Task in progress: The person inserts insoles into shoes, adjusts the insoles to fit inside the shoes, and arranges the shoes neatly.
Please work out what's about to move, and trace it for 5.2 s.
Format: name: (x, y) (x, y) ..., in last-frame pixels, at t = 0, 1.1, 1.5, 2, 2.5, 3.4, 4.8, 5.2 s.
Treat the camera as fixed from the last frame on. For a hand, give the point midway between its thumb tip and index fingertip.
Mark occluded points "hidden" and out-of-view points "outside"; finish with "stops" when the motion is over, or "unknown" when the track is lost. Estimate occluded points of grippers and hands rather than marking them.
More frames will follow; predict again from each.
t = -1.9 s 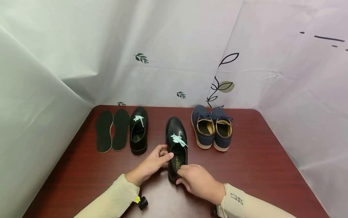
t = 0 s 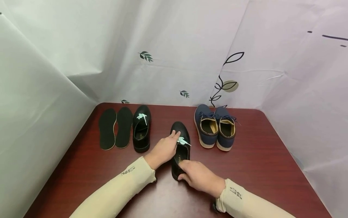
left hand: (176, 139) (176, 140) (172, 140) (132, 124) (121, 122) (122, 133) (122, 128) (122, 130)
right hand: (177, 179) (179, 140) stops

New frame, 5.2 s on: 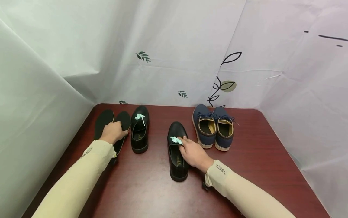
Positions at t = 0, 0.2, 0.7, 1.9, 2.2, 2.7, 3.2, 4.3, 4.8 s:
black insole with blue underside: (120, 133) (121, 134) (120, 136) (123, 144) (128, 148) (152, 170) (160, 181) (168, 171) (169, 171)
left hand: (120, 130) (119, 130) (117, 136) (114, 143) (119, 146) (145, 164) (158, 175) (162, 167) (168, 168)

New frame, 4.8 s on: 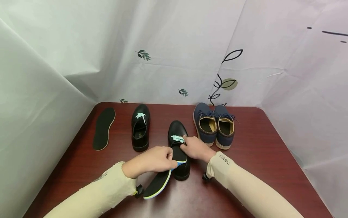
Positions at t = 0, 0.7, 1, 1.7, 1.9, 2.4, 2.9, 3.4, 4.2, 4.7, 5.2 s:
black insole with blue underside: (166, 170) (175, 165) (176, 160) (173, 166) (172, 167) (178, 163) (178, 162) (180, 161) (178, 161) (182, 157) (181, 155)
left hand: (168, 166) (173, 160) (175, 157) (178, 160) (177, 164) (175, 163) (178, 160) (182, 162) (176, 159) (183, 160) (176, 162)

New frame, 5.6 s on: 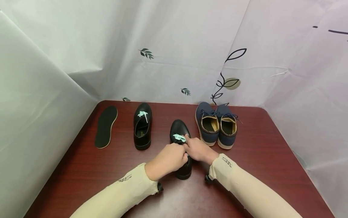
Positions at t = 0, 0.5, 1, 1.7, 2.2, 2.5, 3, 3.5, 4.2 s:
left hand: (181, 158) (185, 156) (185, 155) (182, 164) (185, 172) (185, 174) (185, 172) (180, 175) (168, 144)

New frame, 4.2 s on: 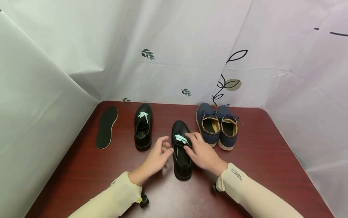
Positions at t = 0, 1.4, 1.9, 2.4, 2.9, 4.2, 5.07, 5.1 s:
black leather shoe with mint laces: (182, 150) (175, 134) (168, 124) (165, 127) (163, 126) (160, 126) stops
black insole with blue underside: (182, 156) (177, 143) (168, 131) (166, 131) hidden hidden hidden hidden
left hand: (169, 145) (162, 129) (156, 118) (157, 118) (160, 123) (159, 129) (138, 133) (136, 132)
right hand: (182, 143) (172, 163) (162, 149) (160, 144) (154, 141) (150, 139) (147, 136) (146, 136)

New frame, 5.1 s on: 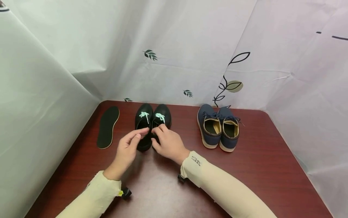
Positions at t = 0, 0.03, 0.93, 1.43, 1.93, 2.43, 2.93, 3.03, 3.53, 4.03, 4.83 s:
black leather shoe with mint laces: (144, 126) (144, 126) (143, 126) (141, 125) (136, 125) (134, 127) (141, 127) (145, 129) (161, 132) (176, 139) (182, 147)
left hand: (140, 133) (138, 132) (123, 132) (122, 124) (121, 123) (117, 126) (124, 129) (127, 130) (143, 136) (162, 142) (171, 149)
right hand: (149, 136) (148, 136) (134, 145) (134, 150) (134, 153) (134, 158) (142, 164) (145, 166) (161, 172) (175, 180) (177, 180)

